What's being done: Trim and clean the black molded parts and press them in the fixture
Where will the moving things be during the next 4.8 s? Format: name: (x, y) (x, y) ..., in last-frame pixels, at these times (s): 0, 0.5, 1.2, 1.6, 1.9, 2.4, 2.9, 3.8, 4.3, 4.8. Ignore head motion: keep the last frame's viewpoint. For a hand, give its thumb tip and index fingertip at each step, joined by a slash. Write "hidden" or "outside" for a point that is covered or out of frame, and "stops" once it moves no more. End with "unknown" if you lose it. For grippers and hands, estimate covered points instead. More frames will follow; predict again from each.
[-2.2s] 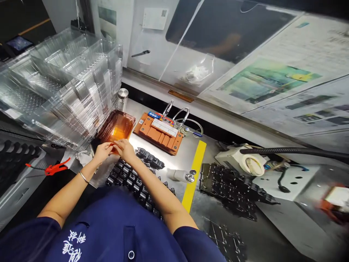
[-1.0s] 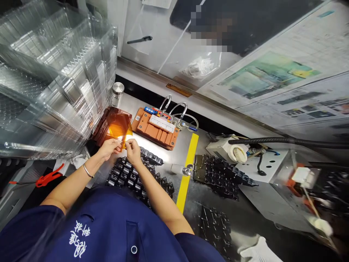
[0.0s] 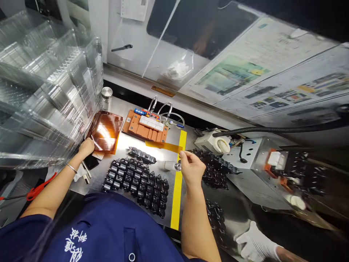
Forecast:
black molded plastic part: (142, 155) (142, 155) (142, 155) (142, 155) (142, 155) (142, 155) (142, 155) (156, 134) (153, 126) (153, 127)
amber film strip: (164, 146) (165, 151) (167, 146) (155, 131) (154, 127) (154, 126) (154, 126) (157, 122) hidden hidden
left hand: (94, 141)/(92, 142) (161, 134)/(162, 134) (182, 134)/(185, 136) (147, 122)/(144, 127) (147, 122)/(143, 124) (145, 120)/(142, 121) (146, 120)/(142, 120) (141, 125)/(140, 122) (146, 130)/(149, 130) (148, 127)/(148, 126)
right hand: (181, 152)/(178, 153) (184, 153)/(179, 153) (185, 153)/(180, 151) (171, 134)/(168, 136) (167, 131)/(167, 135) (165, 129)/(167, 133) (165, 130)/(167, 133) (157, 138)/(155, 130) (169, 133)/(168, 130) (184, 129)/(186, 129)

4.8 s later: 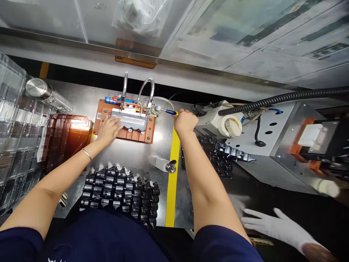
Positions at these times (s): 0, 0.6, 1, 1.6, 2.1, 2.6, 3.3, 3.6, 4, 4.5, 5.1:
black molded plastic part: (129, 121) (124, 157) (118, 169) (84, 206) outside outside outside outside outside outside hidden
amber film strip: hidden hidden hidden hidden hidden hidden (58, 169) (55, 177) (41, 180) (77, 171) (128, 176)
blue valve lever: (171, 112) (168, 113) (168, 113) (168, 113) (166, 112) (163, 118) stops
left hand: (120, 126)/(121, 123) (108, 164)/(107, 157) (92, 189)/(97, 191) (49, 250)/(59, 240) unknown
right hand: (172, 115)/(174, 116) (144, 164)/(141, 150) (138, 174)/(146, 161) (77, 256)/(75, 234) (164, 119)/(166, 112) (155, 120)/(155, 117) (70, 184)/(66, 179) (54, 190)/(53, 187) (61, 190)/(62, 188) (98, 166)/(102, 167) (142, 183)/(137, 181)

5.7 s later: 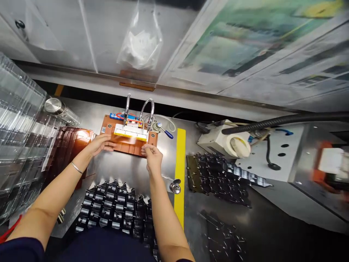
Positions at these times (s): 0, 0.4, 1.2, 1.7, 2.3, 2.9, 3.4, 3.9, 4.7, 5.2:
black molded plastic part: (154, 230) (154, 230) (154, 230) (154, 230) (161, 231) (129, 138) (130, 136) (126, 151) hidden outside
blue valve lever: (168, 134) (168, 134) (168, 134) (168, 134) (168, 134) (168, 134) (168, 128) (167, 129) (167, 129) (164, 127)
left hand: (111, 138)/(112, 138) (118, 134)/(114, 136) (117, 132)/(112, 133) (115, 132)/(112, 132) (107, 157)/(107, 155) (120, 146)/(123, 144) (121, 143)/(125, 140) (113, 154)/(108, 145) unknown

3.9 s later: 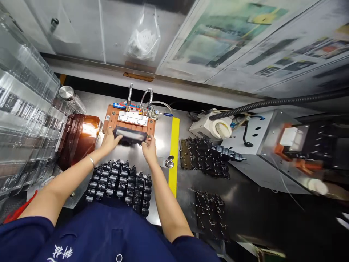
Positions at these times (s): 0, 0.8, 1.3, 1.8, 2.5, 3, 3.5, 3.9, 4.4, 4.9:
black molded plastic part: (130, 135) outside outside outside outside outside outside outside hidden hidden
amber film strip: hidden hidden hidden hidden (73, 148) (63, 154) (62, 158) (80, 155) (126, 159) (131, 125)
blue valve lever: (168, 114) (168, 114) (163, 114) (159, 119) (165, 120) stops
right hand: (142, 147)/(145, 138) (119, 179)/(119, 169) (156, 115)/(157, 118) (148, 115)/(148, 115) (73, 160)/(73, 153) (71, 163)/(69, 165) (71, 169)/(73, 171) (94, 155)/(94, 156) (137, 161)/(136, 161) (143, 127)/(144, 128)

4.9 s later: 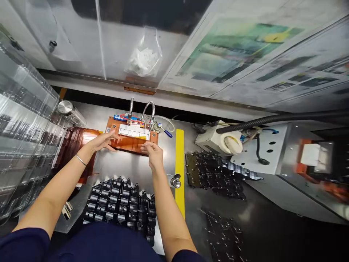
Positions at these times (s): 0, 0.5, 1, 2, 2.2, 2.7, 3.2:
amber film strip: (131, 141) (135, 135) (135, 134) (135, 134) (135, 134) (134, 134) (132, 134)
left hand: (116, 130)/(119, 140) (122, 134)/(118, 135) (122, 132)/(117, 133) (121, 132)/(117, 133) (121, 132)/(118, 133) (119, 133)/(119, 133) (110, 147)/(110, 147)
right hand: (143, 143)/(145, 143) (148, 142)/(149, 144) (148, 141)/(149, 142) (148, 140)/(150, 142) (148, 140)/(149, 142) (146, 140)/(148, 141) (142, 214)/(148, 208)

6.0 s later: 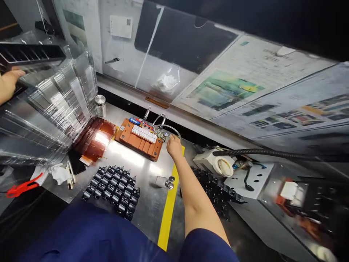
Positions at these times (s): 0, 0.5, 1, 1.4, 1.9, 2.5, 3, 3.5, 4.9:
amber film strip: hidden hidden (101, 135) (100, 133) (113, 142) (134, 158) (146, 135) stops

